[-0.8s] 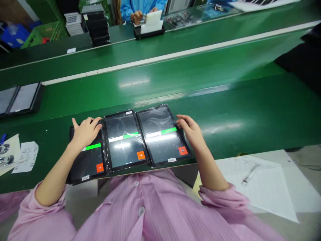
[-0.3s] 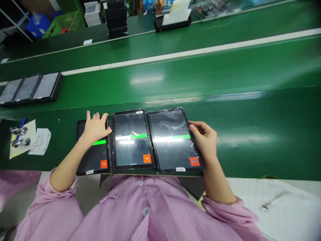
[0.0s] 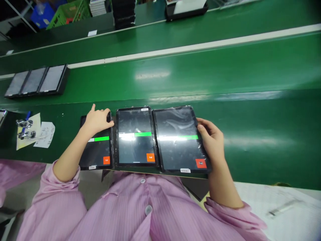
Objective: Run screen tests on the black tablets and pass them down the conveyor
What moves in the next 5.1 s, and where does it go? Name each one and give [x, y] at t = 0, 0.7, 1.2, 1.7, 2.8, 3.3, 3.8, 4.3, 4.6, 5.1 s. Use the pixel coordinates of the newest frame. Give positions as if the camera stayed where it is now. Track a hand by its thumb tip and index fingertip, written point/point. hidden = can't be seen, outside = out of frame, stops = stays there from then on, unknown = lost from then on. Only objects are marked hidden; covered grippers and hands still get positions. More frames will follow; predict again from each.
left hand: [113, 121]/[108, 113] [114, 117]/[112, 109] [142, 127]/[151, 118] [142, 128]/[150, 120] unknown
right hand: [198, 126]/[195, 121] [200, 125]/[195, 119] [200, 126]/[195, 120] [199, 126]/[195, 120] [198, 126]/[195, 120] [195, 142]/[196, 130] [156, 167]/[159, 158] [157, 166]/[159, 158] [160, 171]/[166, 164] [168, 168]/[173, 167]

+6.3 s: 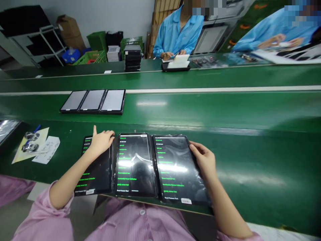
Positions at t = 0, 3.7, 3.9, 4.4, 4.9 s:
black tray of three tablets: [93, 100] [93, 100] [123, 97] [121, 120] [137, 155]
left hand: [112, 136]/[113, 136] [106, 118]/[106, 114] [100, 116]/[99, 114] [78, 118]/[78, 115] [64, 152]/[80, 149]
right hand: [189, 146]/[188, 143] [161, 106]/[159, 111] [163, 101]/[158, 109] [154, 148]/[147, 158] [200, 176]/[190, 186]

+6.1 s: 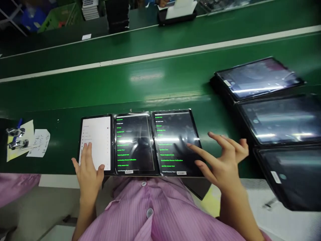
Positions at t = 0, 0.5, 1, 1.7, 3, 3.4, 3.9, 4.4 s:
left hand: [102, 164]/[89, 144] [121, 175]/[116, 148] [102, 164]/[87, 146] [130, 164]/[119, 142] [91, 144]/[87, 141] [109, 141]/[102, 136] [100, 144]/[98, 138] [99, 125]/[99, 115]
right hand: [194, 158]/[189, 147] [179, 160]/[175, 148] [182, 152]/[180, 140] [179, 153]/[177, 140] [157, 138]/[156, 127] [136, 134]/[135, 121] [168, 125]/[165, 113] [171, 130]/[168, 122]

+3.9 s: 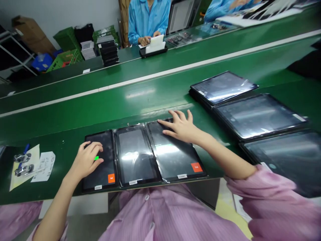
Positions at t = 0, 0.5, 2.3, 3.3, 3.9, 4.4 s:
left hand: [103, 158]/[101, 152] [101, 141]/[101, 132] [129, 124]/[128, 125] [141, 128]/[142, 117] [106, 135]/[107, 128] [95, 170]/[103, 163]
right hand: [162, 134]/[158, 124] [164, 137]/[161, 131] unknown

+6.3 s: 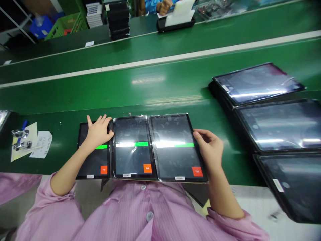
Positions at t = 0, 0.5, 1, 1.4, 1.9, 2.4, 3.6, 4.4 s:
left hand: [111, 130]/[111, 120] [111, 127]/[111, 121] [137, 131]/[142, 115] [136, 132]/[148, 128] [137, 134]/[147, 125] [102, 141]/[102, 126] [77, 170]/[76, 146] [70, 168]/[70, 148]

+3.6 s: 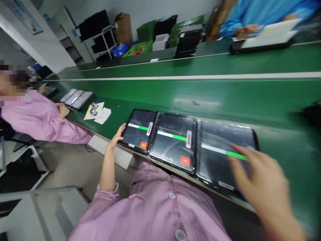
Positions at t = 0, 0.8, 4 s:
left hand: [123, 138]/[125, 124] [121, 134]/[122, 123] [160, 118]/[160, 115]

